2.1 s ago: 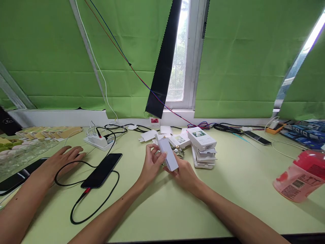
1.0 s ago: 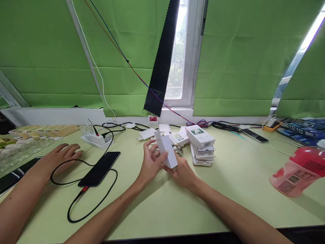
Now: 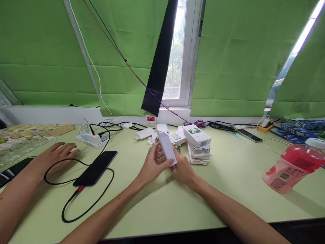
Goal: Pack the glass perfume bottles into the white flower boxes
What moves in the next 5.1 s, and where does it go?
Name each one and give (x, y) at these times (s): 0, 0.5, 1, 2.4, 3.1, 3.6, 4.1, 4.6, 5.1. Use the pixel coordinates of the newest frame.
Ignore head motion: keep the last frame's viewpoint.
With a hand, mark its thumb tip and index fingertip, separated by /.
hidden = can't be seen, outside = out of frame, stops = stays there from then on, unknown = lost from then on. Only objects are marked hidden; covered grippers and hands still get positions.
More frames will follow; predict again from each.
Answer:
left hand: (173, 158)/(165, 143) (177, 166)/(170, 146) (177, 165)/(169, 146) (176, 168)/(173, 147) (176, 169)/(174, 147) (176, 170)/(174, 149) (173, 167)/(170, 148) (166, 157)/(161, 139) (165, 155)/(160, 137)
right hand: (170, 164)/(165, 145) (171, 167)/(166, 142) (170, 165)/(166, 143) (171, 155)/(172, 138) (167, 159)/(171, 138) (166, 159)/(170, 140) (169, 156)/(167, 153) (169, 153)/(171, 148) (169, 151)/(172, 150)

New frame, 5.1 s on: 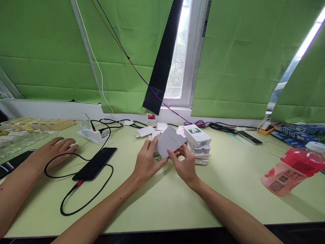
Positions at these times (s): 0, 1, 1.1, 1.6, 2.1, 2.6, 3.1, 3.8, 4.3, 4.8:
right hand: (169, 150)/(172, 148) (169, 148)/(172, 147) (169, 148)/(172, 147) (170, 148)/(173, 145) (170, 148)/(172, 145) (171, 147)/(175, 143) (174, 147)/(179, 140) (175, 145)/(177, 145) (174, 146)/(176, 148) (176, 145)/(177, 144)

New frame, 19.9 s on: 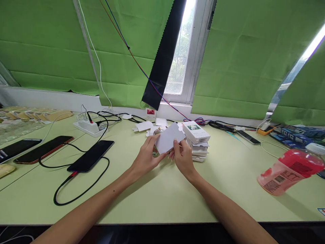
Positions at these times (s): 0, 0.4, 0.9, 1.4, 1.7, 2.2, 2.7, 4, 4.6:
white cardboard box: (170, 138) (169, 138) (169, 138) (169, 138) (169, 138) (169, 138) (170, 138) (170, 137) (175, 134)
right hand: (174, 139)/(174, 148) (174, 139)/(173, 148) (174, 139)/(173, 147) (174, 140)/(173, 148) (173, 140)/(172, 146) (173, 139)/(171, 144) (174, 139)/(172, 145) (174, 140)/(173, 147) (182, 136)/(179, 143)

